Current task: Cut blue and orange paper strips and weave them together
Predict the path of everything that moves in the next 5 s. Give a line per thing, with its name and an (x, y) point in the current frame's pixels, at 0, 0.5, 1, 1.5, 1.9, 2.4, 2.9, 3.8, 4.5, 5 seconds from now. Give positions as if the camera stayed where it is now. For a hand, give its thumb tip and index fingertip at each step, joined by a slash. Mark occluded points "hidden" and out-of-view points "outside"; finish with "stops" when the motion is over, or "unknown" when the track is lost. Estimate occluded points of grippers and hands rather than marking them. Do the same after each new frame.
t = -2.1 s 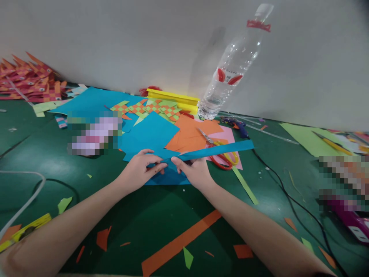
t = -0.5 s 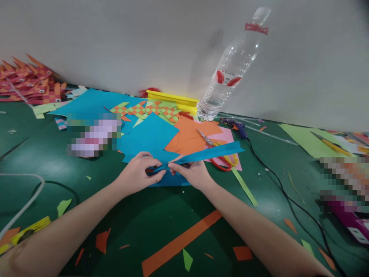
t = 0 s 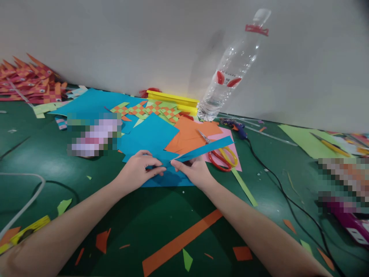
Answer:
left hand: (167, 169)/(161, 175) (169, 169)/(159, 177) (168, 168)/(157, 176) (169, 168)/(158, 177) (170, 170)/(159, 178) (170, 169)/(158, 177) (170, 169)/(158, 174) (168, 172)/(155, 177) (165, 177)/(152, 181) (165, 177)/(152, 182)
right hand: (171, 162)/(175, 165) (171, 161)/(177, 168) (175, 154)/(183, 166) (178, 152)/(182, 165) (179, 151)/(188, 166) (186, 145)/(193, 157) (186, 145)/(192, 156) (196, 140)/(200, 152) (199, 137)/(207, 151) (204, 133)/(210, 148)

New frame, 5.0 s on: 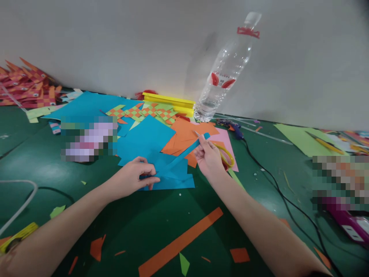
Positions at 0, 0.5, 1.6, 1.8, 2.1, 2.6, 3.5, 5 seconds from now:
narrow blue paper strip: (178, 159) (174, 155) (175, 153) (171, 154) (164, 144) (150, 160) (147, 176) (141, 171)
red and yellow scissors: (219, 152) (219, 152) (219, 152) (219, 152) (219, 152) (204, 145) (213, 143) (194, 169)
left hand: (160, 180)/(148, 185) (157, 171)/(145, 179) (158, 170)/(151, 181) (155, 167)/(148, 177) (138, 144)/(139, 144) (152, 163)/(157, 158) (161, 178)/(162, 170) (162, 182)/(170, 166)
right hand: (199, 134)/(206, 149) (201, 134)/(208, 146) (184, 143)/(186, 153) (199, 134)/(202, 143) (195, 137)/(200, 147) (197, 143)/(197, 144) (216, 151)/(218, 142) (205, 177)/(197, 162)

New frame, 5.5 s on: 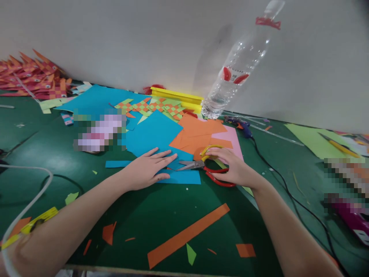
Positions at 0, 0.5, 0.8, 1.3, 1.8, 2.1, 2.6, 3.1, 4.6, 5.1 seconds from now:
red and yellow scissors: (204, 164) (204, 164) (201, 164) (198, 165) (194, 165) (192, 166) (199, 167) (198, 167) (193, 169) (190, 169)
right hand: (214, 173)/(206, 157) (213, 172)/(205, 156) (211, 171)/(204, 156) (205, 172)/(200, 157) (202, 174)/(197, 160) (200, 176)/(195, 162) (208, 175)/(201, 160) (207, 176)/(200, 162) (203, 176)/(196, 162) (200, 178)/(194, 165)

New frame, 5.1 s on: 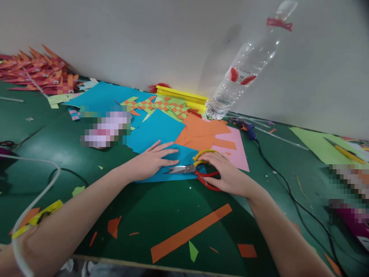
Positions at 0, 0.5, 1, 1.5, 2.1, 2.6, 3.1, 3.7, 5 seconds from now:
narrow blue paper strip: hidden hidden (166, 172) hidden hidden hidden hidden hidden (172, 166)
red and yellow scissors: (195, 168) (192, 169) (199, 169) (200, 169) (198, 169) (196, 169) (194, 171) (190, 172) (202, 174)
left hand: (160, 161)/(178, 165) (160, 160)/(177, 164) (169, 158)/(181, 157) (168, 166)/(178, 166) (164, 163)/(178, 166) (165, 164)/(178, 165) (165, 165)/(178, 165) (167, 166)/(178, 165) (168, 166)/(173, 155)
right hand: (203, 178)/(198, 165) (200, 180)/(194, 165) (207, 176)/(202, 163) (209, 177)/(202, 163) (207, 177)/(200, 162) (204, 177)/(198, 164) (202, 179)/(194, 166) (199, 180)/(193, 167) (211, 183)/(206, 169)

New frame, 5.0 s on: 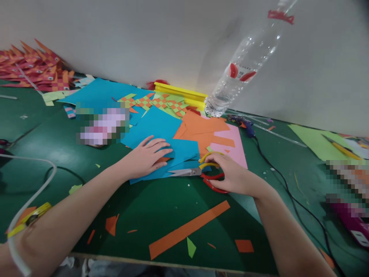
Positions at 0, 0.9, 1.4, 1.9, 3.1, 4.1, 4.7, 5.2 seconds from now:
red and yellow scissors: (200, 172) (194, 172) (195, 173) (194, 173) (186, 169) (181, 171) (177, 174) (175, 175)
left hand: (167, 164)/(172, 153) (167, 159)/(171, 153) (166, 159)/(171, 153) (162, 156)/(171, 153) (169, 164)/(171, 153) unknown
right hand: (209, 180)/(204, 166) (203, 183)/(198, 168) (202, 182)/(198, 168) (202, 182)/(198, 168) (194, 176)/(188, 163) (190, 179)/(184, 166) (185, 183)/(180, 169) (184, 184)/(179, 170)

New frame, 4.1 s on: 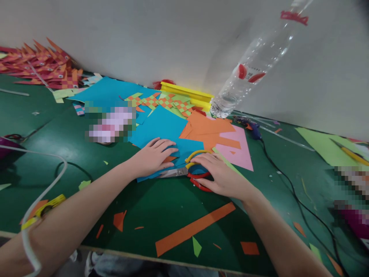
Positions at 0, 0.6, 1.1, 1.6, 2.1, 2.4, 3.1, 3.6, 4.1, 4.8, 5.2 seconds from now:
red and yellow scissors: (187, 171) (183, 174) (181, 175) (181, 175) (177, 176) (176, 177) (171, 186) (219, 144) (226, 144) stops
wide blue paper strip: hidden hidden hidden hidden hidden hidden (176, 173) (176, 173) (179, 170) (180, 169) (184, 168)
right hand: (196, 179)/(190, 166) (191, 183)/(186, 169) (190, 184)/(184, 170) (190, 184)/(184, 170) (186, 184)/(180, 171) (185, 187)/(179, 172) (181, 194)/(175, 179) (220, 155)/(226, 143) (210, 166)/(206, 161) (210, 163)/(208, 166) (209, 169)/(207, 159)

